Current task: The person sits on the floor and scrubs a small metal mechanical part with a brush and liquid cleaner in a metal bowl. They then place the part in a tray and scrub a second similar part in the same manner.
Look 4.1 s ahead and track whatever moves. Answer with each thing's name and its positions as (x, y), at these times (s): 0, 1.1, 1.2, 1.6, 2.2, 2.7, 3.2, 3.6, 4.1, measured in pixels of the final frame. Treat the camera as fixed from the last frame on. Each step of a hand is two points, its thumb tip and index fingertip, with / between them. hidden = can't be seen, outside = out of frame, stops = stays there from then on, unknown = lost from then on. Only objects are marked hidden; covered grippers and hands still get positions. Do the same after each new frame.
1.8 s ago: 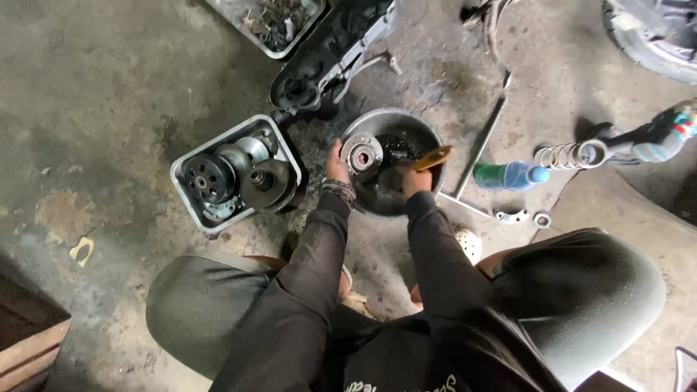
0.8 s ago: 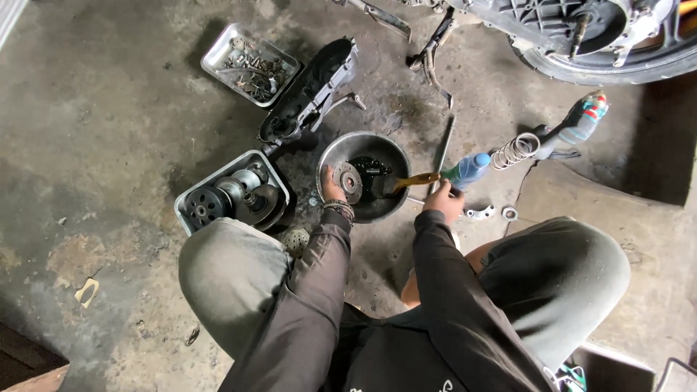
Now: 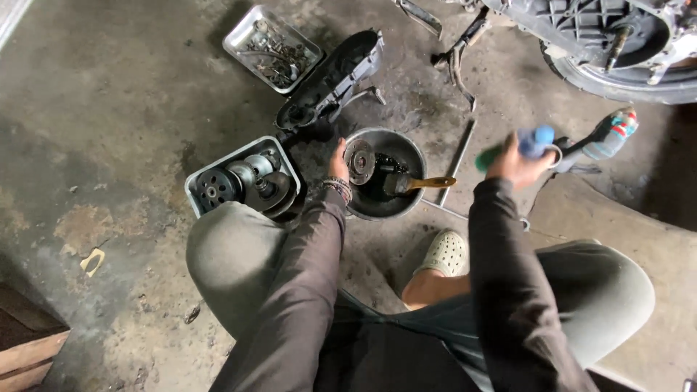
round metal clutch plate with pins: (360, 161) (378, 167) (377, 165) (374, 169) (378, 171) (378, 172) (377, 169) stops
plastic bottle of green cleaner: (518, 149) (402, 169) (400, 168) (398, 165) (400, 161) (398, 164) (395, 169) (392, 171) (392, 177)
left hand: (342, 135)/(343, 137) (356, 145)/(373, 153) (355, 145)/(372, 153) (356, 150)/(366, 156) (368, 159)/(368, 161) (368, 162)/(367, 164) (368, 159)/(367, 162) (369, 156)/(367, 161) (368, 152)/(364, 161)
right hand: (508, 129)/(548, 141) (409, 173)/(427, 171) (407, 170)/(426, 168) (404, 169)/(424, 159) (407, 165)/(426, 155) (403, 168)/(422, 159) (401, 173)/(418, 162) (400, 174)/(418, 164) (399, 179)/(414, 167)

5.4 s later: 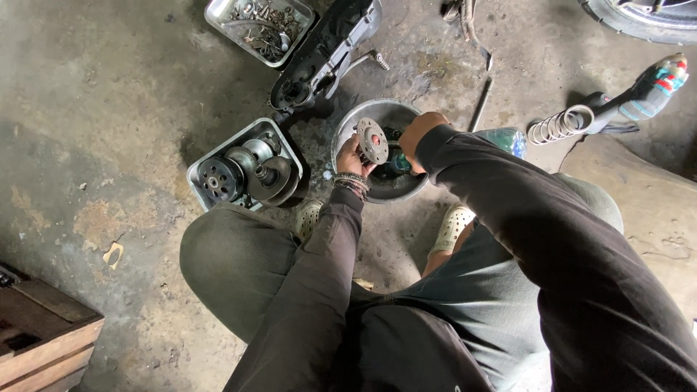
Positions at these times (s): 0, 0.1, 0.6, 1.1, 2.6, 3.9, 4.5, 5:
round metal clutch plate with pins: (372, 140) (373, 140) (378, 146) (381, 152) (380, 153) (377, 147) stops
plastic bottle of green cleaner: (402, 162) (405, 161) (402, 152) (408, 140) (413, 140) (397, 161) (406, 160) (412, 152)
left hand: (358, 130)/(359, 139) (358, 130)/(359, 138) (364, 131)/(368, 135) (373, 141)/(371, 141) (375, 144)/(374, 146) (370, 138)/(369, 139) (358, 134)/(360, 140) (359, 135)/(360, 139)
right hand: (411, 160)/(427, 153) (415, 159)/(430, 151) (414, 148)/(429, 146) (422, 134)/(436, 135) (432, 138)/(441, 137) (402, 166)/(423, 153) (415, 160)/(432, 150) (425, 153)/(439, 147)

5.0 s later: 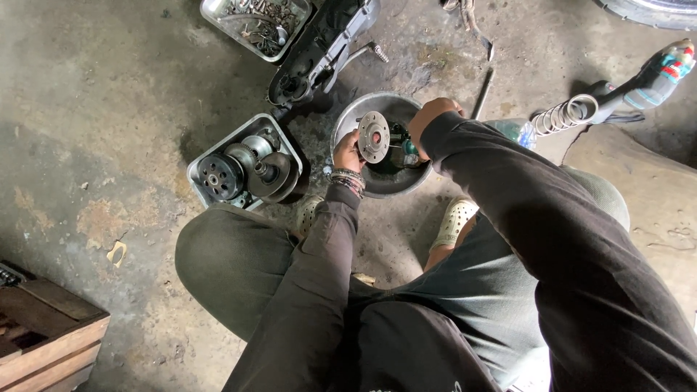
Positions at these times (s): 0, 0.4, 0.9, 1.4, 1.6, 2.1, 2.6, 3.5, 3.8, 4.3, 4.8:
round metal clutch plate with pins: (374, 137) (376, 140) (378, 144) (377, 144) (377, 144) (370, 140) (352, 140) (370, 132) (373, 130) (371, 130) (372, 116)
plastic bottle of green cleaner: (411, 146) (409, 136) (408, 131) (404, 132) (400, 136) (395, 154) (398, 151) (397, 132) (394, 129) (392, 127) (389, 126)
left hand: (357, 129)/(358, 134) (361, 128)/(363, 129) (371, 135)/(373, 136) (369, 132)/(371, 134) (370, 132)/(373, 133) (364, 128)/(357, 131) (356, 124)/(341, 120) (344, 123)/(349, 129) (357, 119)/(348, 133) (345, 131)/(354, 118) (348, 116)/(362, 119)
right hand: (424, 147)/(438, 140) (426, 132)/(438, 131) (420, 127)/(435, 125) (415, 130)/(432, 127) (408, 138)/(427, 130) (402, 159)/(422, 146) (403, 157)/(426, 147) (397, 139)/(428, 131) (394, 138)/(424, 129) (392, 144)/(427, 133) (387, 145)/(419, 130)

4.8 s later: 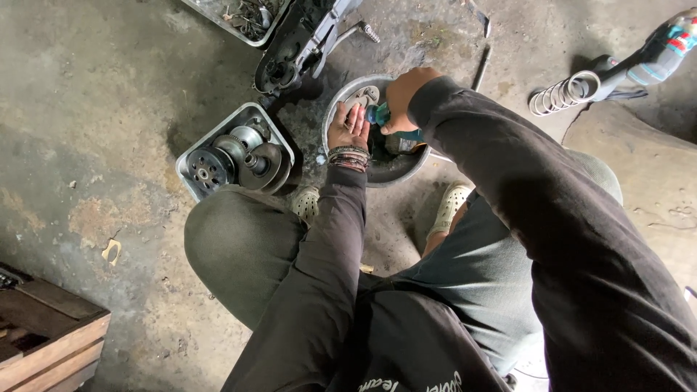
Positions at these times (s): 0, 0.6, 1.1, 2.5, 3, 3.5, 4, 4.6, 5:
round metal clutch plate with pins: (364, 102) (367, 103) (362, 98) (362, 133) (363, 136) (369, 130) (370, 131) (368, 125) (368, 123)
plastic bottle of green cleaner: (381, 113) (377, 115) (376, 127) (397, 132) (394, 136) (393, 135) (389, 129) (388, 146) (387, 148)
left hand: (339, 104)/(354, 106) (335, 102)/(342, 102) (335, 99)/(346, 103) (367, 136)/(361, 129) (364, 133)/(361, 132) (369, 138)/(364, 135) (366, 116)/(361, 122) (364, 116)/(353, 119) (362, 113)/(351, 117)
right hand: (380, 133)/(413, 116) (376, 133)/(402, 109) (378, 135)/(406, 125) (405, 134)/(428, 130) (407, 135)/(425, 132) (408, 131)/(423, 132) (399, 132)/(420, 125) (396, 152)/(418, 140) (398, 152)/(418, 141)

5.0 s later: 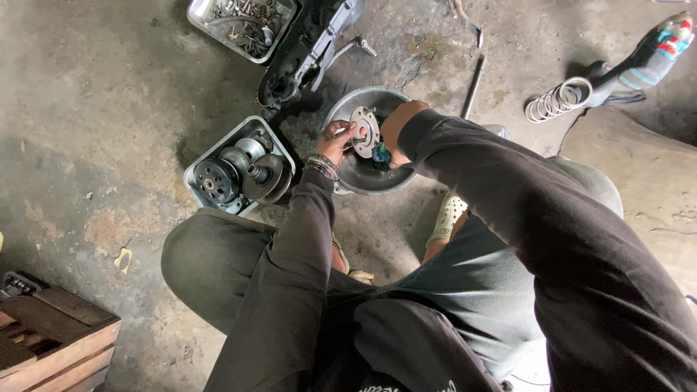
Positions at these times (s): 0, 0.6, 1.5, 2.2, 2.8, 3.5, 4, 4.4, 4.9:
plastic bottle of green cleaner: (382, 155) (393, 152) (397, 128) (396, 128) (381, 156) stops
right hand: (393, 158)/(412, 147) (404, 146)/(420, 144) (411, 121)/(423, 120) (406, 128)/(424, 120) (387, 162)/(406, 148) stops

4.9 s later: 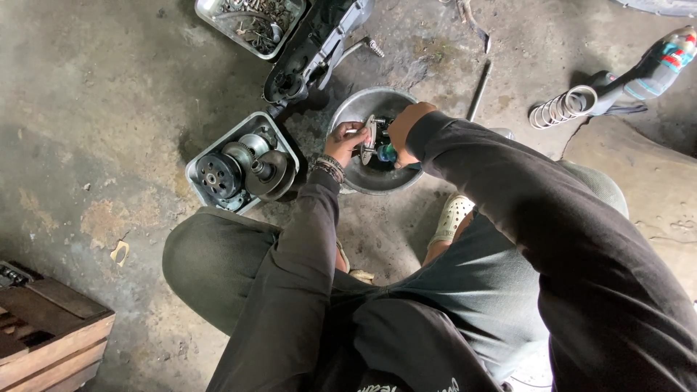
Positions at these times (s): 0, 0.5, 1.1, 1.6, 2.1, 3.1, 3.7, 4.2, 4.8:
plastic bottle of green cleaner: (388, 154) (391, 149) (404, 148) (402, 143) (408, 126) (391, 150) (405, 141) (404, 126) (407, 125)
left hand: (372, 128)/(364, 123) (363, 124)/(359, 125) (361, 114)/(358, 114) (363, 117)/(360, 116) (372, 126)/(371, 123) (366, 124)/(364, 121) (363, 120)/(362, 118) (374, 131)/(371, 125) (372, 132)/(369, 127)
right hand: (394, 160)/(414, 146) (397, 155)/(419, 143) (414, 138)/(431, 142) (411, 139)/(430, 138) (420, 124)/(438, 122) (397, 156)/(417, 142) (418, 134)/(431, 132) (418, 124)/(430, 121) (417, 125)/(434, 118)

